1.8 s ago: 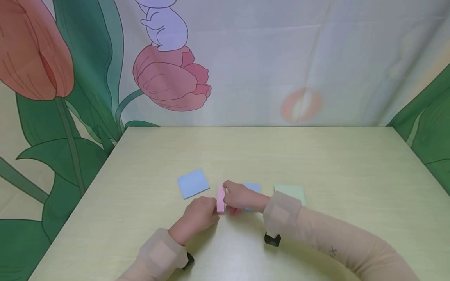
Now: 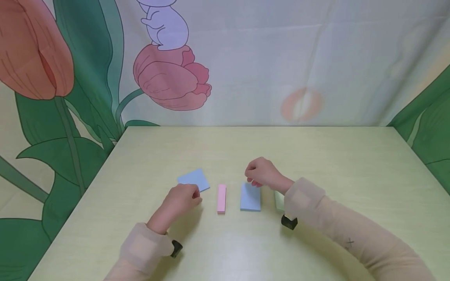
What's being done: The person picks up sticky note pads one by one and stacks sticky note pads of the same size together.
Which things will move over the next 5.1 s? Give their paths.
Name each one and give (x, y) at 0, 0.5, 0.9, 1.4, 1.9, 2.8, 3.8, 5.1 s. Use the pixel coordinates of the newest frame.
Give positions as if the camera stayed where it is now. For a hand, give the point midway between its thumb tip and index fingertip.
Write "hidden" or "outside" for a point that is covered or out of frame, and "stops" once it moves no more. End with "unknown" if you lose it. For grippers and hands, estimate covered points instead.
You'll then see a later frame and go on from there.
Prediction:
left hand: (198, 193) (217, 201) (229, 203) (229, 206) (220, 196) (191, 184) (184, 185) (182, 187)
right hand: (240, 172) (249, 171) (249, 173) (239, 171) (221, 167) (205, 169) (199, 174) (196, 183)

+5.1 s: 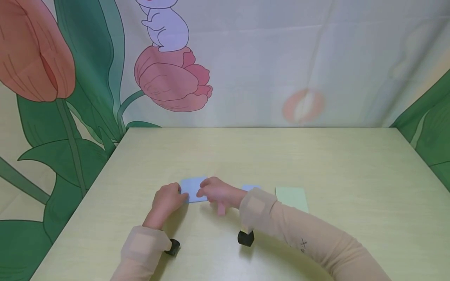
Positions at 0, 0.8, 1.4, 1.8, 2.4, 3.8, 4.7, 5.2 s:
left hand: (183, 189) (180, 192) (180, 192) (184, 187) (190, 188) (200, 187) stops
right hand: (196, 185) (193, 194) (194, 195) (206, 193) (235, 184) (275, 178) (284, 184) (285, 185)

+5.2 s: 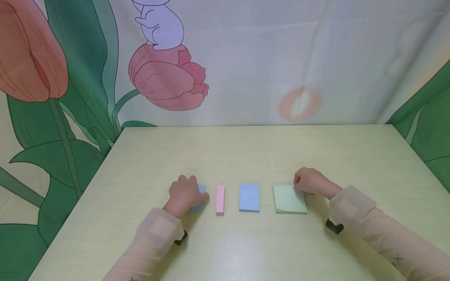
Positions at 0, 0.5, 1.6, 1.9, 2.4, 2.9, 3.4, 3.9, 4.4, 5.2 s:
large square blue sticky note pad: (193, 197) (192, 198) (192, 194) (194, 193) (193, 194) (199, 193) (209, 192) (218, 192) (229, 193) (254, 196)
left hand: (197, 186) (195, 183) (198, 179) (199, 179) (198, 179) (204, 178) (212, 177) (220, 179) (228, 181) (251, 183)

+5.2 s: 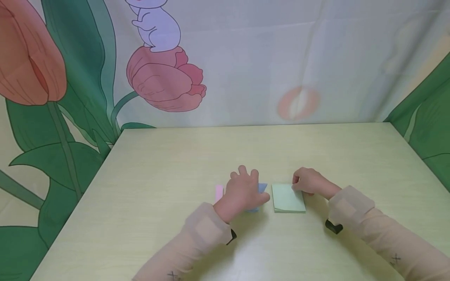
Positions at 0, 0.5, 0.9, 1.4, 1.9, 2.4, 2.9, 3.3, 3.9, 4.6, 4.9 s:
large square blue sticky note pad: (252, 196) (265, 200) (272, 201) (277, 202) (280, 203) (280, 203) (281, 203) (282, 203) (282, 202) (284, 200) (287, 198)
left hand: (249, 183) (261, 187) (267, 188) (271, 190) (274, 191) (274, 192) (275, 192) (274, 191) (261, 202) (264, 205) (266, 205)
right hand: (281, 182) (282, 182) (282, 183) (282, 183) (282, 183) (282, 183) (281, 183) (282, 183) (288, 185) (288, 189) (289, 189)

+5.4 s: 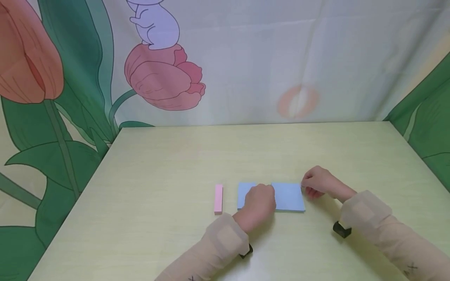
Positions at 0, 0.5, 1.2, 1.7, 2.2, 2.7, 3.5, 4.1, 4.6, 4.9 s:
left hand: (259, 194) (257, 191) (259, 194) (258, 196) (259, 204) (261, 205) (261, 197) (260, 193) (260, 192) (269, 197)
right hand: (289, 181) (287, 182) (286, 182) (286, 179) (282, 178) (280, 178) (281, 177) (280, 177) (281, 177) (279, 174)

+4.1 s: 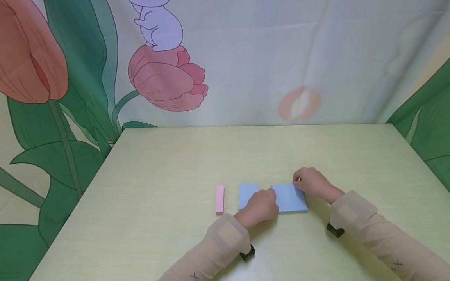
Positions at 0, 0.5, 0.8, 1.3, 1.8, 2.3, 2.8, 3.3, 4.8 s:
left hand: (262, 195) (262, 194) (271, 198) (276, 205) (277, 202) (277, 202) (267, 195) (260, 191) (235, 189)
right hand: (282, 179) (282, 179) (281, 175) (275, 179) (274, 179) (274, 179) (284, 173) (289, 183) (292, 180)

